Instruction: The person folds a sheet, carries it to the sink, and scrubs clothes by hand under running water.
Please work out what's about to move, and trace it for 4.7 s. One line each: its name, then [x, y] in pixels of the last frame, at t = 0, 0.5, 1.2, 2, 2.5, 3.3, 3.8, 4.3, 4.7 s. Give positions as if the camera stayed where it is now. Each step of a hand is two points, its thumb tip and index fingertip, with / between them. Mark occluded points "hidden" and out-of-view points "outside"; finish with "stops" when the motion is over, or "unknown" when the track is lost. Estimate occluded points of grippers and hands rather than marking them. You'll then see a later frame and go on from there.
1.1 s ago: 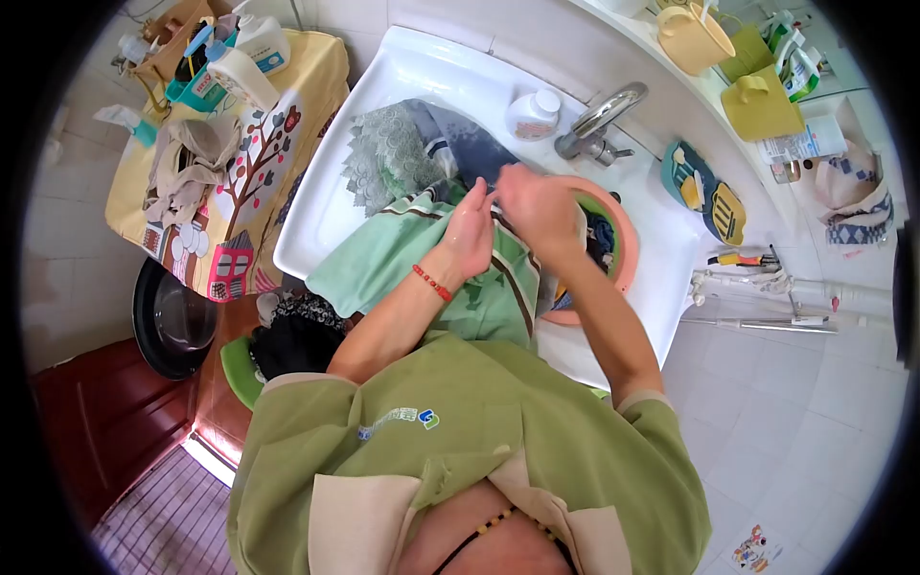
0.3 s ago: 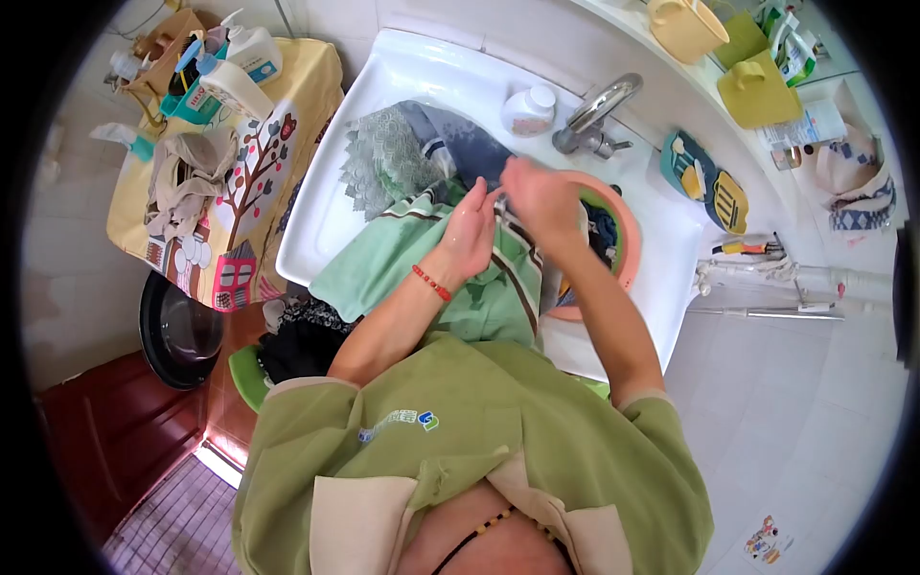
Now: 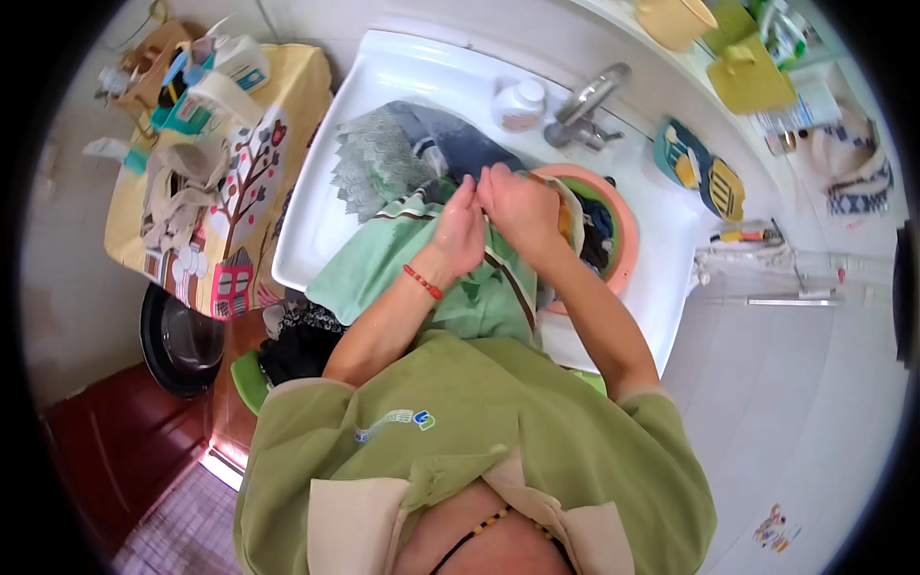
green, gray and orange striped shirt: [463, 264] [487, 260] [476, 247] [459, 269] [464, 267] [474, 259] [476, 261] [475, 259] [483, 265]
left hand: [473, 177]/[509, 177] [487, 179]/[529, 192] [487, 179]/[499, 172] [470, 164]/[495, 169] [456, 162]/[479, 177] [459, 159]/[472, 176] [463, 158]/[488, 164] [441, 165]/[463, 168] [442, 165]/[464, 169]
right hand: [488, 176]/[505, 188] [571, 186]/[574, 186] [537, 156]/[537, 169] [471, 159]/[479, 175] [465, 159]/[472, 176] [503, 164]/[507, 174] [462, 158]/[479, 170] [439, 185]/[446, 190] [462, 164]/[466, 176]

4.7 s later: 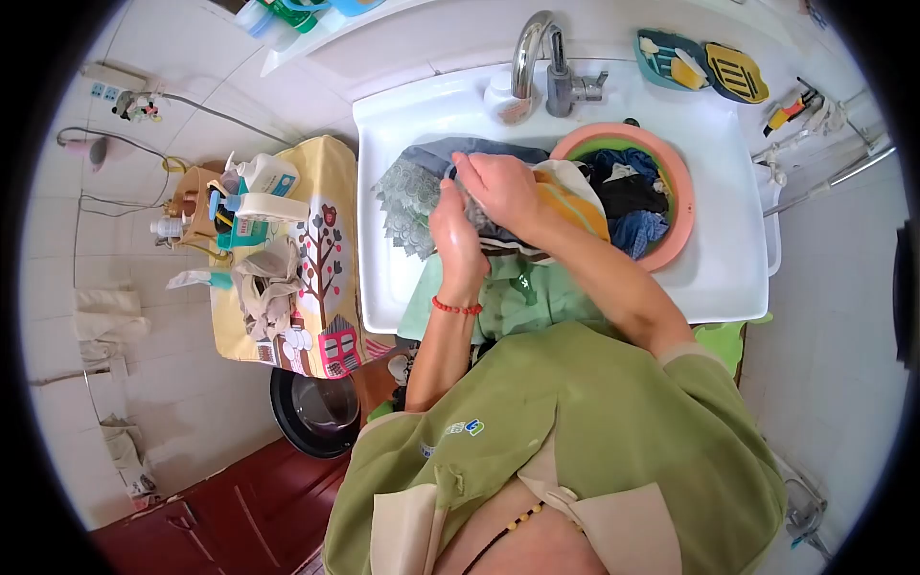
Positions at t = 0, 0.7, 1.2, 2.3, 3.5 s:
left hand: [443, 187]/[465, 181] [442, 181]/[470, 178] [446, 186]/[468, 180] [480, 208]/[486, 201] [451, 184]/[481, 167]
right hand: [452, 179]/[465, 187] [450, 176]/[467, 188] [454, 186]/[460, 183] [542, 195]/[541, 191] [447, 197]/[465, 195]

